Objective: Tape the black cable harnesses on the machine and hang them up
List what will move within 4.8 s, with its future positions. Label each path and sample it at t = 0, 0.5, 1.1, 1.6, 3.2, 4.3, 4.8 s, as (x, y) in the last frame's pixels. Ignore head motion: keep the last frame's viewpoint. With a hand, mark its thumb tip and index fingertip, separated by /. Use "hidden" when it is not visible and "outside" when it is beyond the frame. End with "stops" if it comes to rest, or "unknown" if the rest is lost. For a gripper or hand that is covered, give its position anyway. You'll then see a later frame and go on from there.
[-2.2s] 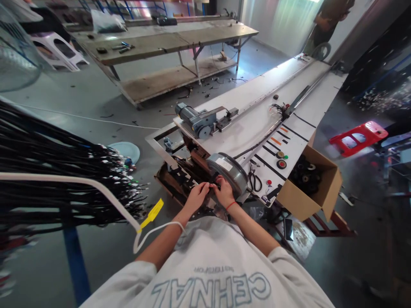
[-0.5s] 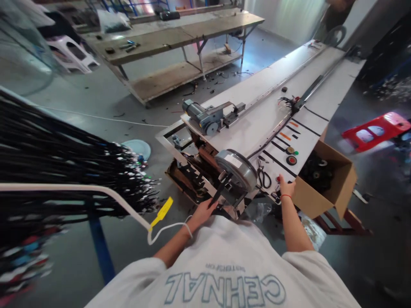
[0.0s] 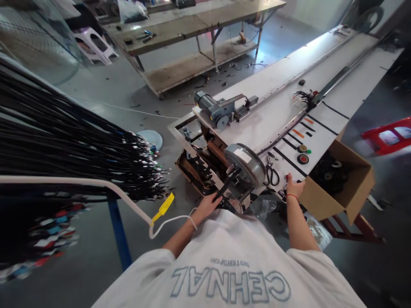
black cable harness: (266, 148) (266, 148) (265, 145) (267, 146) (270, 143) stops
left hand: (222, 197)/(218, 203) (225, 192)/(222, 197) (226, 187)/(225, 194) (224, 195)/(221, 199) (221, 188)/(218, 196) (206, 199)/(204, 204) (222, 188)/(219, 193)

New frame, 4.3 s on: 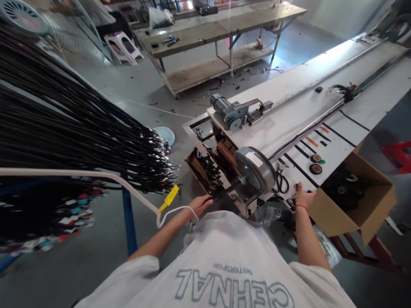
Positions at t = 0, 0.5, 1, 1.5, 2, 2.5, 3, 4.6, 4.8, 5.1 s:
black cable harness: (283, 148) (284, 148) (285, 146) (285, 146) (285, 145) (285, 145) (286, 144) stops
left hand: (213, 200)/(211, 205) (229, 190)/(226, 195) (236, 185)/(234, 191) unknown

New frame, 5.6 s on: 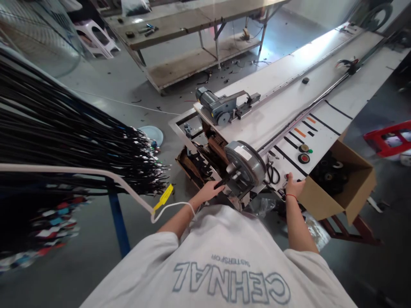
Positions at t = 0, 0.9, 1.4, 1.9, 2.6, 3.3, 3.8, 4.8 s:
black cable harness: (277, 135) (278, 132) (277, 136) (278, 136) (282, 134) (280, 135) (278, 135) (220, 186)
black scissors: (272, 172) (272, 172) (272, 172) (272, 172) (273, 171) (233, 203) (250, 192) (275, 176)
left hand: (224, 186)/(220, 191) (212, 195)/(214, 199) (227, 178)/(228, 185) (228, 176)/(221, 187) (238, 173)/(233, 180) (227, 160)/(224, 161) (223, 160)/(219, 164) (196, 207)/(205, 208)
right hand: (289, 174)/(300, 178) (289, 174)/(299, 178) (290, 173)/(299, 178) (278, 162)/(283, 161) (265, 171)/(262, 170) (252, 184)/(233, 200) unknown

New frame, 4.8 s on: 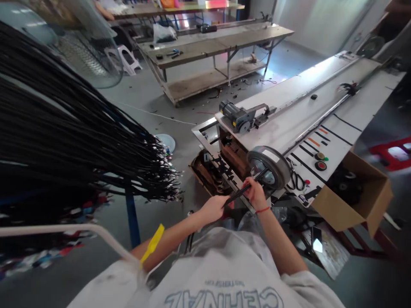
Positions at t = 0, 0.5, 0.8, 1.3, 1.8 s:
black cable harness: (247, 187) (220, 198) (240, 185) (237, 188) (234, 203)
left hand: (224, 207)/(233, 208) (192, 198)/(196, 195) (252, 179)/(249, 185) (233, 198)/(233, 202) (232, 201)/(236, 219)
right hand: (252, 177)/(251, 179) (205, 211)/(206, 209) unknown

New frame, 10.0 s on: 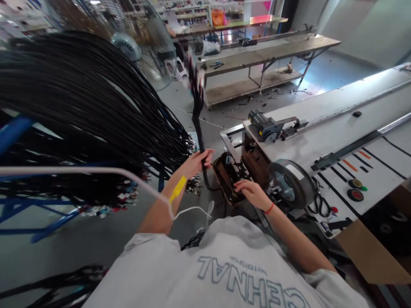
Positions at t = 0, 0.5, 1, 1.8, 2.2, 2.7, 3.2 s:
black cable harness: (202, 150) (256, 142) (299, 165) (248, 223) (262, 188) (268, 184) (267, 188)
left hand: (207, 147)/(209, 146) (249, 139)/(242, 156) (285, 176)/(276, 186) (228, 211)/(218, 213) (251, 187)/(244, 193) (268, 179)/(264, 185) (262, 189)/(258, 196)
right hand: (239, 191)/(235, 194) (267, 108)/(258, 106) (314, 161)/(297, 159) (270, 197)/(265, 203) (284, 182)/(280, 181) (274, 190)/(274, 197) (279, 184)/(275, 193)

